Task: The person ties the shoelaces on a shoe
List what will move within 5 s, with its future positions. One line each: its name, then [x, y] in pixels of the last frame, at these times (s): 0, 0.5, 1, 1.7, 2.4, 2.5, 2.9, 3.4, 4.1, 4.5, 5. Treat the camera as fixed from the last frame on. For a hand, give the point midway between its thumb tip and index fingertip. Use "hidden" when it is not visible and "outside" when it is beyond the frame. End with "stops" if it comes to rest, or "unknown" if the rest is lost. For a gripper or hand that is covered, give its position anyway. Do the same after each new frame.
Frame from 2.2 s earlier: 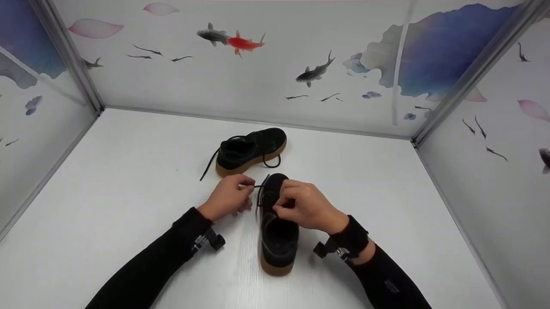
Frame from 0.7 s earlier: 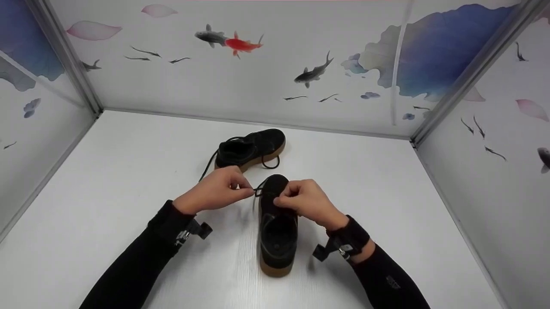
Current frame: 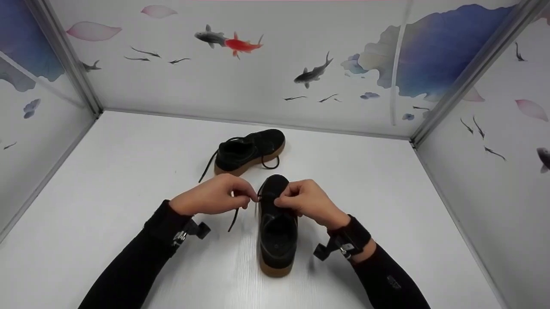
black shoelace: [263, 197] [263, 197] [261, 194] [266, 200] [271, 206] [271, 207] [274, 211] stops

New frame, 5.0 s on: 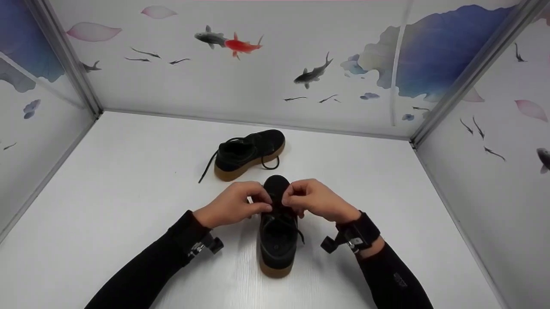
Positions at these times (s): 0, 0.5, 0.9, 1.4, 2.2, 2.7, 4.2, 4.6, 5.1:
black shoelace: [277, 209] [278, 209] [279, 210] [280, 211] [285, 213] [287, 212] [280, 208] stops
right hand: [288, 205] [291, 221] [290, 221] [291, 220] [300, 221] [302, 214] [289, 205] [292, 204] [294, 202]

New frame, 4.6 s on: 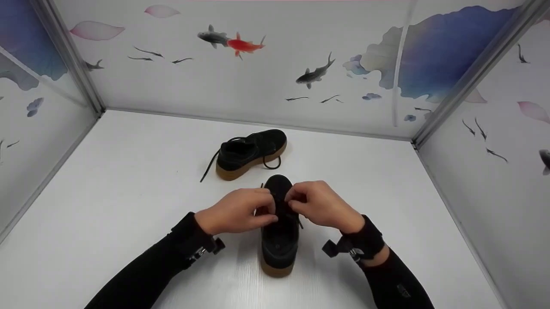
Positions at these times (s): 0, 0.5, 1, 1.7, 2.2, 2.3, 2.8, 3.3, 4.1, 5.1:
left hand: [277, 218] [276, 218] [278, 212] [277, 209] [277, 207] [277, 207] [277, 207] [277, 206] [278, 207] [280, 210]

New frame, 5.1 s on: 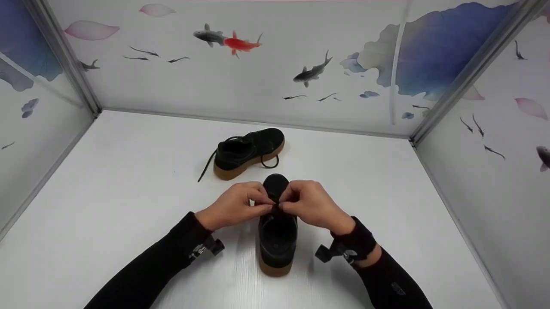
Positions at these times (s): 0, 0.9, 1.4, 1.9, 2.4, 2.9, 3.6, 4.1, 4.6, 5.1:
right hand: [285, 205] [285, 205] [288, 206] [288, 207] [283, 211] [281, 210] [295, 205] stops

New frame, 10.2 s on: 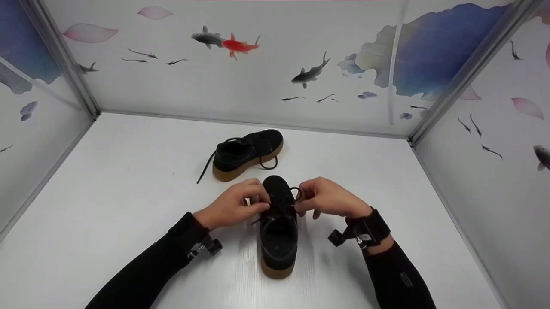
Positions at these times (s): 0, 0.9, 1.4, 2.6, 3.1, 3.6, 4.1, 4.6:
left hand: [273, 207] [276, 210] [271, 207] [269, 210] [263, 209] [259, 210] [257, 210] [265, 211]
right hand: [303, 210] [292, 203] [299, 200] [300, 205] [300, 206] [306, 209] [308, 209] [301, 211]

